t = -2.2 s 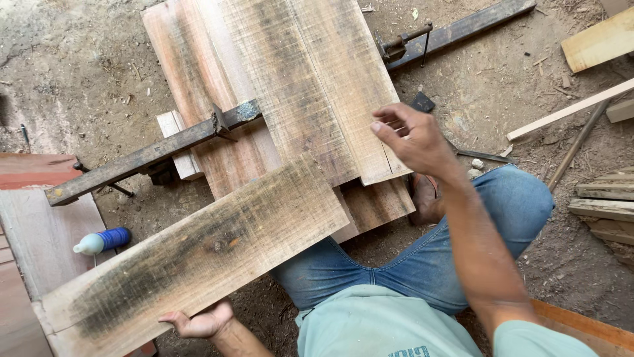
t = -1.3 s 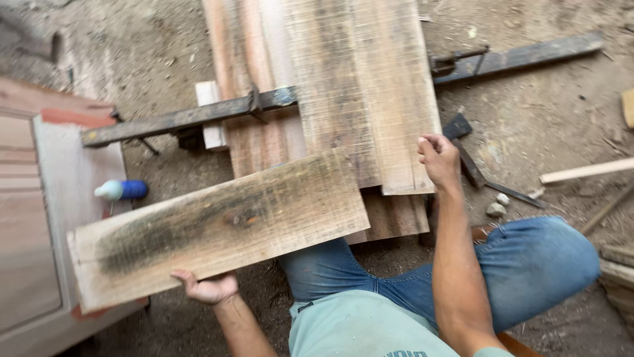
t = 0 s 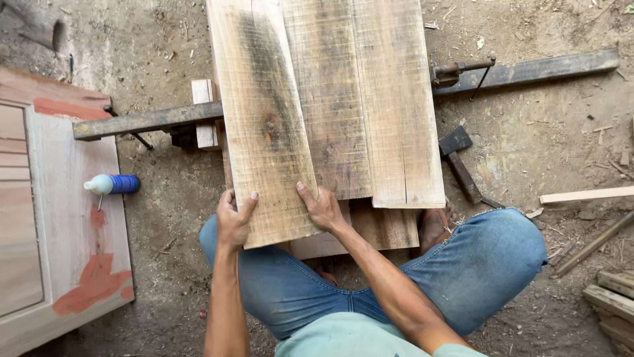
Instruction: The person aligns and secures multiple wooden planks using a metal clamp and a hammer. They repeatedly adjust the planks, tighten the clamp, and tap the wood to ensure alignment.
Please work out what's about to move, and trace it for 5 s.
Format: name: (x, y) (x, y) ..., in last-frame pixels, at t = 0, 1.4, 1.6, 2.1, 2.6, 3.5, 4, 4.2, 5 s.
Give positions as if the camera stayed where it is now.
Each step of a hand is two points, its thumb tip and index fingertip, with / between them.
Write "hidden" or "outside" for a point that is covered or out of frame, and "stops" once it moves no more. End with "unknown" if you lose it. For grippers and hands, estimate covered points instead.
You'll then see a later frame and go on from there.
plank with dark stain and knot: (263, 114) (327, 91) (327, 89) (324, 96) (321, 100) (268, 101) (258, 106) stops
long metal bar clamp: (203, 112) (203, 112) (203, 112) (238, 96) (223, 101) (202, 107) stops
left hand: (255, 195)/(248, 192) (290, 155)/(284, 158) (276, 147)/(273, 150) (240, 101)/(239, 72) (226, 117)/(206, 86) (245, 155)/(253, 175) (232, 153)/(239, 177) (233, 149)/(236, 167) (232, 149)/(237, 169)
right hand: (297, 187)/(302, 202) (329, 175)/(351, 169) (334, 171)/(358, 166) (333, 174)/(356, 172) (331, 178)/(351, 182) (300, 200)/(319, 177) (285, 202)/(301, 175) (285, 210)/(290, 182) (297, 202)/(299, 204)

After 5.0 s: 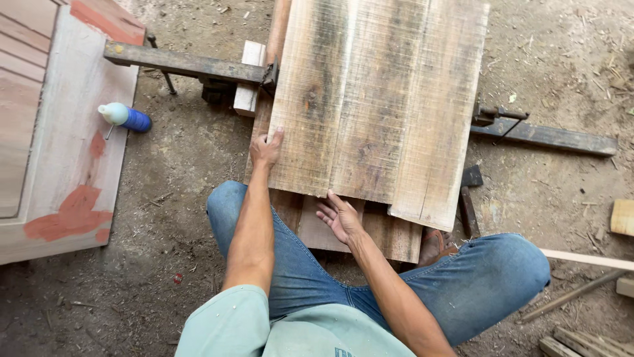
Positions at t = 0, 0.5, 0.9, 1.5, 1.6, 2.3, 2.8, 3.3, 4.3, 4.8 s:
plank with dark stain and knot: (311, 91) (318, 81) (311, 73) stops
left hand: (284, 123)/(278, 143) (288, 117)/(264, 122) (265, 78)/(259, 75) (249, 50)/(246, 46) (248, 46)/(250, 37) (269, 36)/(271, 31) (261, 43)/(268, 39) (263, 31)/(264, 25) (256, 30)/(259, 27) (253, 35)/(256, 35)
right hand: (331, 190)/(326, 193) (327, 182)/(325, 185) (340, 194)/(337, 193) (378, 221)/(380, 215) (380, 237)/(383, 227) (405, 235)/(411, 234) (410, 236)/(414, 238) (342, 144)/(343, 144) (256, 55)/(267, 66) (258, 55)/(267, 66)

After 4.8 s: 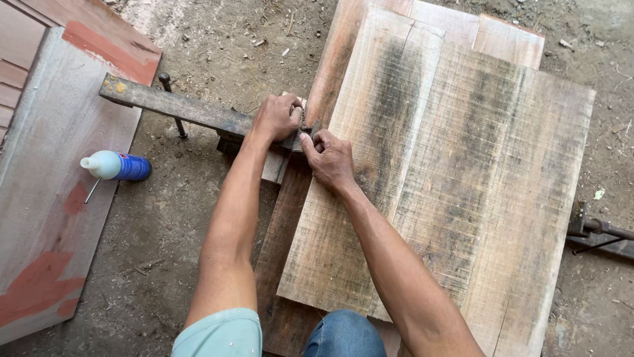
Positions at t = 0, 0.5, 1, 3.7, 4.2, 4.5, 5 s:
left hand: (299, 104)/(303, 103) (296, 118)/(300, 113) (300, 117)/(302, 113) unknown
right hand: (304, 137)/(312, 151) (305, 138)/(313, 149) (306, 135)/(314, 149) (315, 128)/(326, 139) (310, 130)/(321, 142) (311, 132)/(320, 145) (287, 133)/(296, 148)

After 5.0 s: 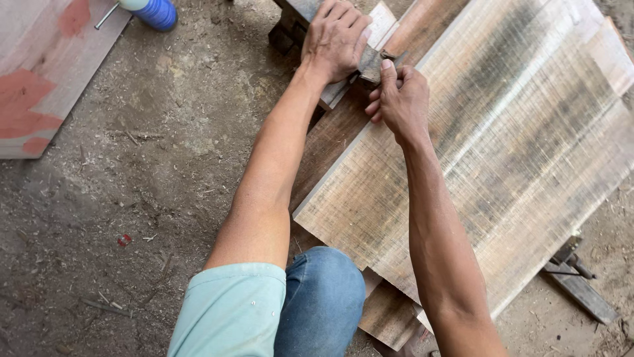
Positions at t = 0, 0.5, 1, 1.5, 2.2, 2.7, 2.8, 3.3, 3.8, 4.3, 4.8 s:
plank with dark stain and knot: (451, 114) (451, 114) (451, 114) (451, 114) (451, 114) (451, 114) (451, 114) (418, 146) (421, 151) (407, 138) (410, 134)
gray-brown rough-sawn plank: (505, 164) (505, 164) (505, 164) (505, 164) (505, 164) (505, 164) (505, 164) (490, 215) (490, 219) (475, 204) (481, 201)
pale plank with cracked end: (540, 213) (540, 213) (540, 213) (540, 213) (556, 282) (571, 299) (573, 300) (545, 286) (550, 290) (530, 270) (535, 274)
long metal bar clamp: (369, 61) (353, 69) (350, 61) (359, 76) (361, 71) (351, 65) (338, 55) stops
left hand: (374, 26)/(370, 18) (365, 41)/(369, 22) (362, 36)/(291, 16) (370, 31)/(304, 24) (374, 114)/(420, 68) (351, 109)/(385, 49) (360, 116)/(378, 51) (389, 157)/(366, 154) (380, 159)/(357, 163) (365, 152)/(334, 148) (360, 150)/(332, 139)
right hand: (384, 59)/(381, 80) (589, 279)/(575, 286) (578, 260)/(557, 260) (578, 263)/(563, 271) (521, 299)/(510, 297) (507, 322)/(503, 317) (499, 325)/(502, 325) (504, 329)/(497, 325) (515, 335)/(495, 327) (496, 320)/(486, 318) (498, 315)/(481, 313)

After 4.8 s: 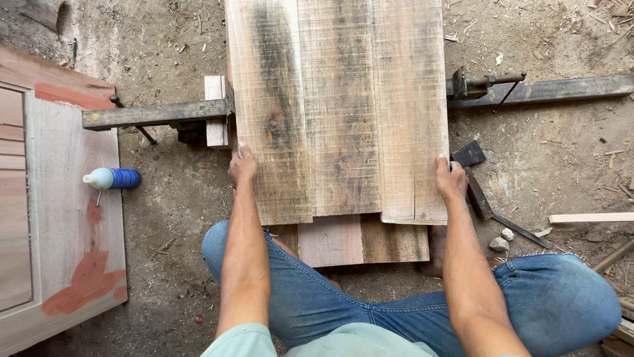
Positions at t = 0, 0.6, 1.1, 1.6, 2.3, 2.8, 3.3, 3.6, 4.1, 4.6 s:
plank with dark stain and knot: (272, 107) (271, 111) (270, 103) (270, 101) (256, 95) stops
gray-brown rough-sawn plank: (342, 99) (340, 107) (339, 100) (327, 88) stops
left hand: (240, 141)/(234, 150) (235, 131)/(244, 156) (235, 127)/(245, 151) (250, 134)/(221, 134) (348, 153)/(347, 144) outside outside outside outside outside
right hand: (439, 152)/(443, 164) (433, 147)/(439, 158) (432, 140)/(437, 149) (453, 135)/(471, 122) (494, 200)/(508, 186) outside outside outside outside outside

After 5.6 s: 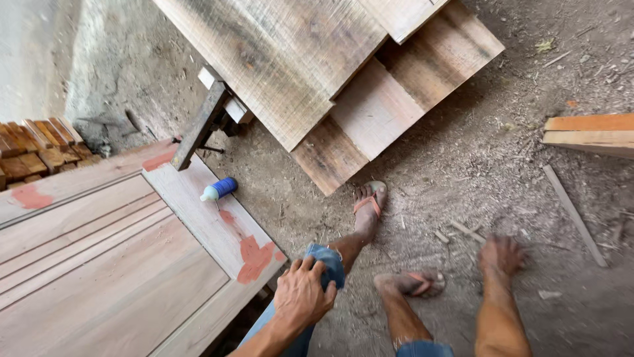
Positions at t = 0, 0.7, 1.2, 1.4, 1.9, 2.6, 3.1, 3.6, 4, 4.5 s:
plank with dark stain and knot: (248, 64) (248, 64) (248, 64) (248, 64) (248, 64) (246, 28) (251, 32) (252, 34) (263, 34) (262, 38)
short thin wooden strip: (471, 234) (390, 192) (392, 76) (317, 101) (228, 69) (236, 47) (239, 52) (236, 56) (244, 61) (240, 63)
left hand: (334, 285)/(323, 271) outside/(333, 354) (295, 287)/(313, 280) (228, 101)/(246, 106) (167, 42)/(185, 51) (182, 21)/(192, 35) (177, 35)/(196, 35) (174, 40)/(188, 35) (191, 38)/(203, 45) (201, 44)/(208, 52)
right hand: (474, 239)/(486, 226) (340, 228)/(354, 218) (345, 71)/(352, 63) (273, 99)/(278, 97) (244, 55)/(257, 56) (267, 93)/(300, 92) (276, 94)/(302, 97) (274, 94)/(312, 98) (278, 95)/(314, 98) (274, 100)/(334, 111)

